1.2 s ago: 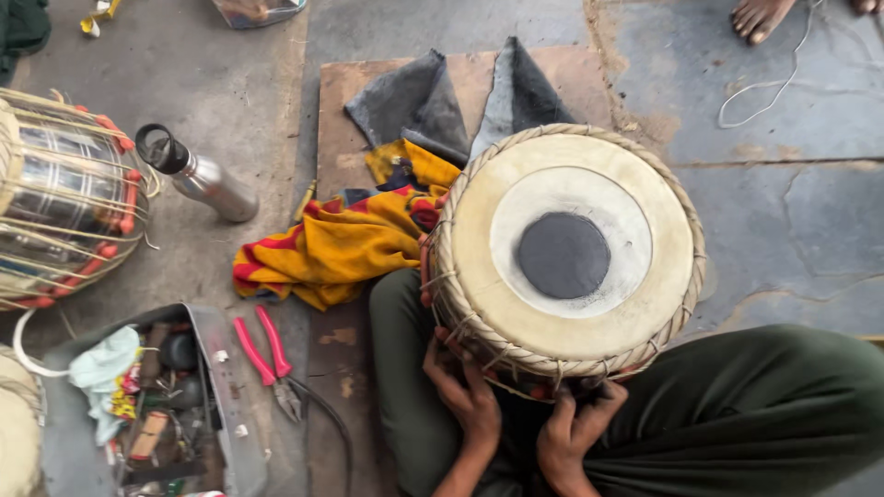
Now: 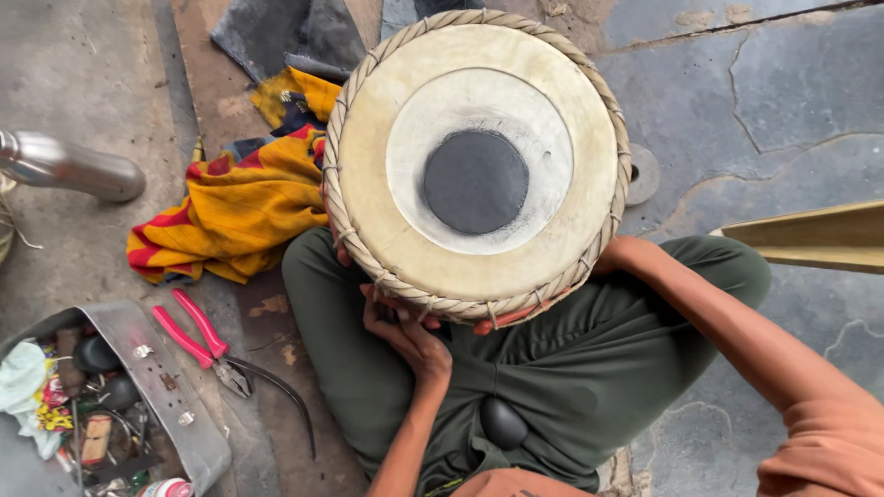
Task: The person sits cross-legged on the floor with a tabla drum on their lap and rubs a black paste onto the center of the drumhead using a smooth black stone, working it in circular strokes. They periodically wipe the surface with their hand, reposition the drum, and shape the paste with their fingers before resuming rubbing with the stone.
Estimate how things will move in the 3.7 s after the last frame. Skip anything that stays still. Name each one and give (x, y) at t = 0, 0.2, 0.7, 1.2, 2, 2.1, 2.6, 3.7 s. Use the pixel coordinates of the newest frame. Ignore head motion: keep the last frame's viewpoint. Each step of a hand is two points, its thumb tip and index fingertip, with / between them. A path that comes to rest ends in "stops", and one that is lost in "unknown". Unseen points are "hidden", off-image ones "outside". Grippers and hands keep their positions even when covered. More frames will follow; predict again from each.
tabla drum with cream head and black center: (477, 173) (476, 171) (478, 172) (479, 179) (497, 201) (498, 210) (498, 221) (467, 237)
smooth black rubbing stone: hidden hidden hidden hidden (677, 208) (679, 230) (759, 276) (535, 320)
left hand: (403, 307)/(369, 289) (407, 310)/(371, 290) (406, 310)/(371, 290) (429, 323)/(369, 296) (472, 347)/(386, 291) (463, 356)/(384, 294) (519, 352)/(425, 323) (552, 354)/(512, 285)
right hand: (558, 264)/(555, 250) (539, 269)/(536, 257) (477, 313)/(472, 299) (556, 284)/(571, 261) (678, 220)/(666, 197) (684, 250)/(662, 224) (769, 323)/(780, 244) (593, 303)/(588, 240)

